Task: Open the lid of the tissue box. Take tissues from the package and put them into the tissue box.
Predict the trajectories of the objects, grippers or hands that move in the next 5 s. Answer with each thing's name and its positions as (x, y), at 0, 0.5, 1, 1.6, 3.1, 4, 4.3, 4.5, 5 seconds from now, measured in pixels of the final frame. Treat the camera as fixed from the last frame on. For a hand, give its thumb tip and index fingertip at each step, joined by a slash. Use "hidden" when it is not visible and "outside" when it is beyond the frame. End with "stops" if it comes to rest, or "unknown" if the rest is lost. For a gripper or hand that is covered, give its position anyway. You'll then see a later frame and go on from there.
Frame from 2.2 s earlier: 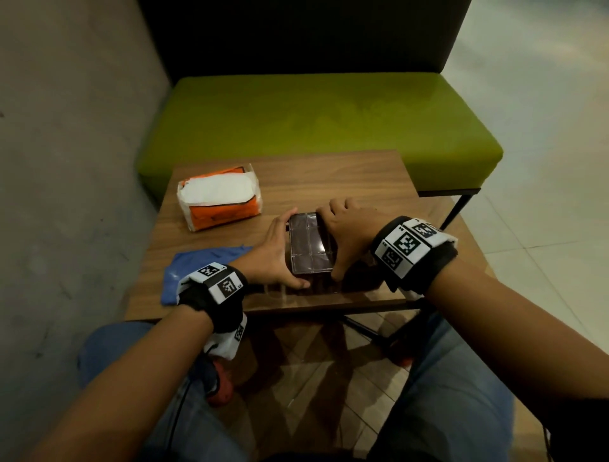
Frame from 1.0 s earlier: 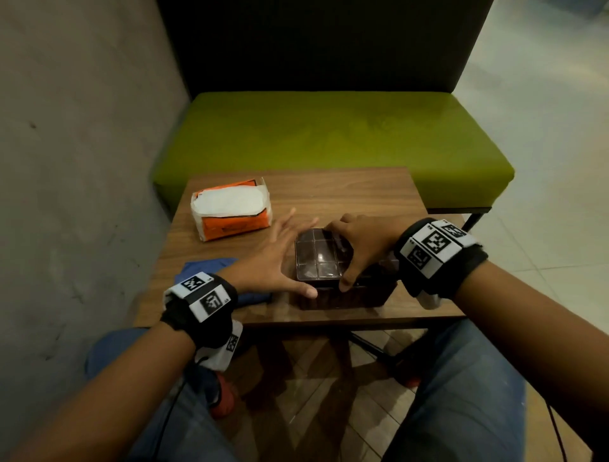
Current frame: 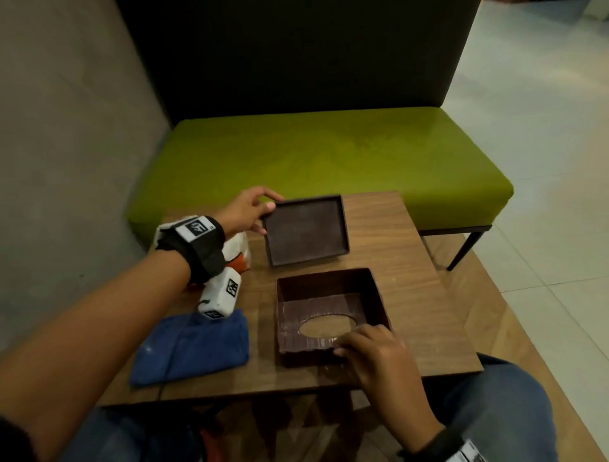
dark brown tissue box lid: (306, 231) (285, 254) stops
dark brown woven tissue box: (329, 314) (324, 306) (315, 304) (315, 303) (330, 308) stops
orange plastic tissue package: (236, 255) (236, 255) (236, 255) (236, 255) (203, 260) (190, 262) stops
stack of white tissues: (183, 271) (199, 256) (209, 246) (210, 251) (168, 213) (204, 222) (232, 316) (246, 333) (266, 334)
left hand: (273, 203)/(282, 199) (265, 217)/(270, 204) (217, 259)/(214, 246) (222, 273)/(220, 249) (159, 214)/(164, 215) (134, 232)/(189, 247) (206, 260)/(234, 263) (245, 288)/(264, 288) (253, 289)/(257, 279)
right hand: (335, 353)/(334, 355) (337, 346)/(337, 350) (337, 354)/(327, 340) (334, 349)/(329, 340) (171, 240)/(182, 240) (233, 214)/(228, 205) (254, 281)/(251, 273) (264, 286)/(254, 284) (274, 294)/(275, 285)

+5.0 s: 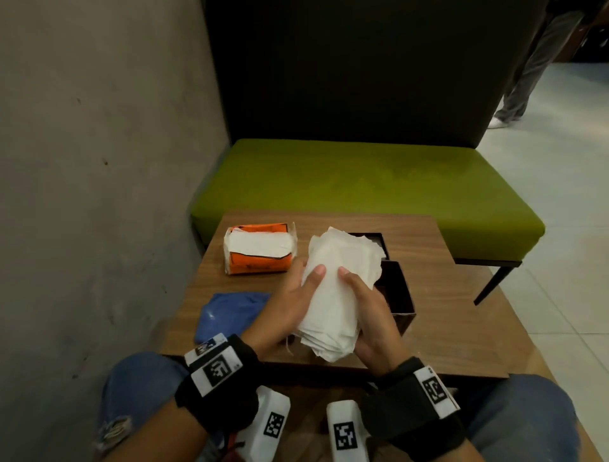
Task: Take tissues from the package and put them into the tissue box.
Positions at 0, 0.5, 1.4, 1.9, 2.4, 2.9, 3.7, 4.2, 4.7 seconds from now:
stack of white tissues: (337, 291) (337, 276) (364, 271) (357, 292) (353, 298) (346, 291) (366, 292) stops
stack of white tissues: hidden hidden hidden hidden hidden (275, 244) (274, 244) (254, 211) (287, 260)
left hand: (323, 262)/(324, 257) (305, 286)/(305, 265) (333, 265)/(327, 270) (337, 273)/(334, 263) (341, 293)/(341, 291) (272, 241)/(272, 236) (266, 246)/(268, 241) (248, 213)/(247, 210) (271, 241)/(279, 242)
right hand: (337, 270)/(333, 268) (382, 256)/(358, 248) (391, 265)/(394, 242) (383, 287)/(378, 265) (365, 304)/(354, 288) (341, 309)/(334, 291) (324, 315)/(322, 314) (324, 314)/(322, 312) (323, 254)/(321, 250)

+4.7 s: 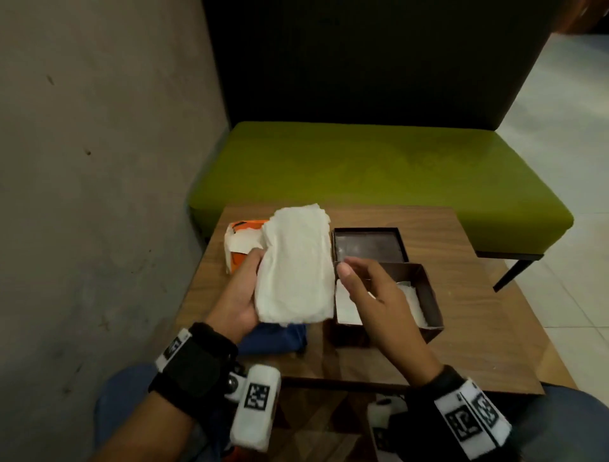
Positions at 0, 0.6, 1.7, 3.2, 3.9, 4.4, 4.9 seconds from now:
stack of white tissues: (296, 265) (355, 313) (367, 284) (360, 309) (390, 298) (379, 295) (371, 297)
left hand: (277, 244)/(287, 244) (346, 275)/(349, 281) (338, 287)/(337, 271) (351, 279)/(347, 265) (360, 287)/(348, 282) (368, 299)/(367, 287) (270, 238)/(272, 233)
right hand: (342, 266)/(337, 257) (356, 282)/(340, 283) (373, 277)/(369, 258) (360, 318)/(365, 288) (410, 280)/(399, 269) (390, 293)/(377, 283) (360, 318)/(352, 293)

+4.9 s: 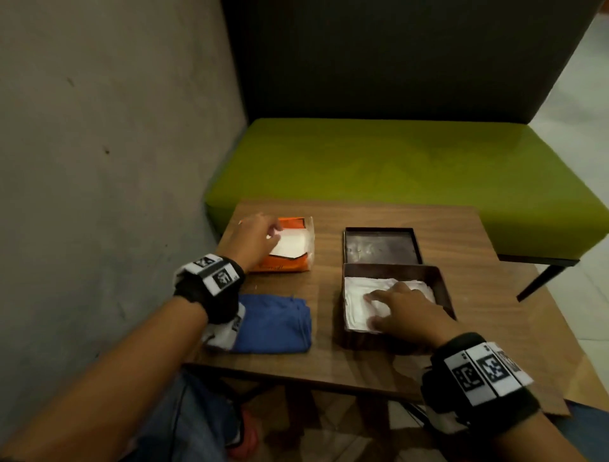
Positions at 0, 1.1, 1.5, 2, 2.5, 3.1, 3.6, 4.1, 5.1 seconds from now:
stack of white tissues: (379, 301) (377, 300) (374, 300) (420, 322) (420, 322) hidden hidden hidden hidden
stack of white tissues: (288, 242) (283, 232) (241, 196) (322, 296) (365, 344) (357, 314) (382, 301) (391, 300) (382, 301)
left hand: (278, 237)/(281, 232) (272, 230)/(269, 229) (229, 197)/(233, 190) (309, 269)/(315, 258) (363, 300)/(358, 289) (326, 299)/(332, 279) (335, 282)/(342, 269) (366, 286)/(359, 274) (281, 268)/(284, 243)
right hand: (367, 322)/(361, 296) (370, 313)/(361, 293) (369, 306)/(376, 281) (378, 278)/(367, 282) (361, 294)/(349, 289) (387, 301)/(379, 287) (416, 293)/(406, 283) (422, 298)/(430, 287) (369, 312)/(366, 297)

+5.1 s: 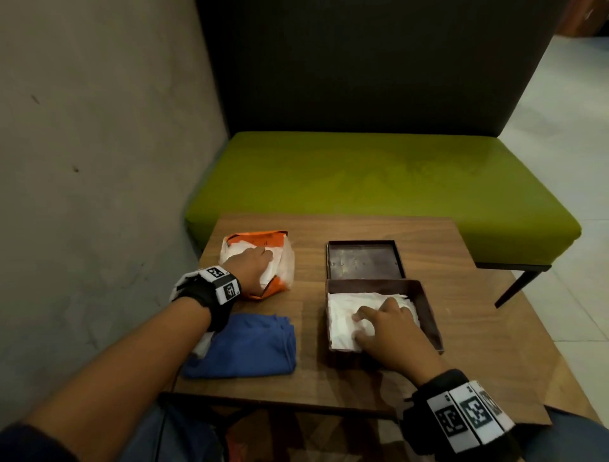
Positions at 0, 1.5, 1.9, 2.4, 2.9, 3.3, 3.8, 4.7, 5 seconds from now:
stack of white tissues: (366, 317) (416, 329) (416, 329) (416, 329) (416, 329) (416, 329) hidden hidden hidden
stack of white tissues: (259, 259) (323, 324) (344, 336) (359, 330) (353, 326) (353, 339) (372, 318) (376, 323) (387, 311)
left hand: (264, 284)/(267, 258) (285, 266)/(312, 274) (300, 270)/(329, 268) (341, 305)/(320, 291) (326, 292)/(325, 290) (338, 283)/(328, 273) (322, 275)/(337, 276) (339, 286)/(339, 275) (348, 281)/(343, 264)
right hand: (354, 329)/(351, 313) (339, 289)/(329, 288) (343, 299)/(332, 296) (362, 299)/(350, 284) (369, 293)/(352, 278) (360, 298)/(346, 283) (373, 283)/(363, 280) (398, 306)/(391, 280) (415, 294)/(414, 273)

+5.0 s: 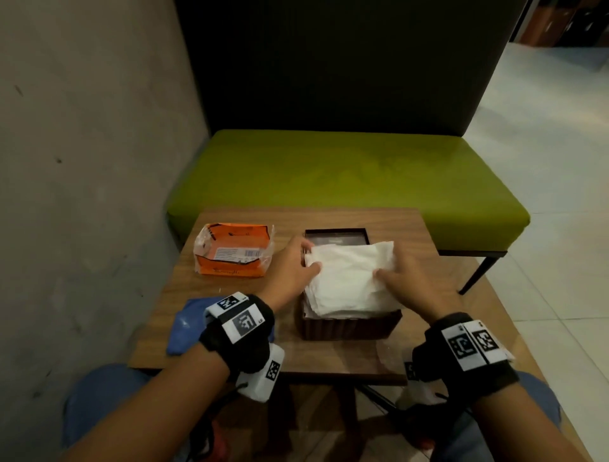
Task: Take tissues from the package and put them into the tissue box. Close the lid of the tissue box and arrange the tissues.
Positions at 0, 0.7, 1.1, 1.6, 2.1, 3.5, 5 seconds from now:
dark brown tissue box lid: (337, 237) (337, 237) (337, 237) (337, 237) (337, 243) (342, 282) (339, 271)
dark brown woven tissue box: (349, 320) (349, 320) (349, 320) (349, 320) (349, 320) (340, 318) (340, 242)
stack of white tissues: (350, 279) (344, 293) (339, 292) (335, 291) (342, 292) hidden hidden
left hand: (319, 259)/(314, 245) (332, 306)/(334, 289) (330, 296)/(330, 283) (313, 246)/(319, 242) (306, 266)/(308, 274) (304, 247)/(306, 255) (305, 212)/(303, 225)
right hand: (377, 269)/(377, 251) (362, 297)/(349, 288) (359, 300)/(341, 279) (333, 299)/(331, 269) (318, 338)/(316, 299) (375, 265)/(386, 248) (387, 222)/(378, 239)

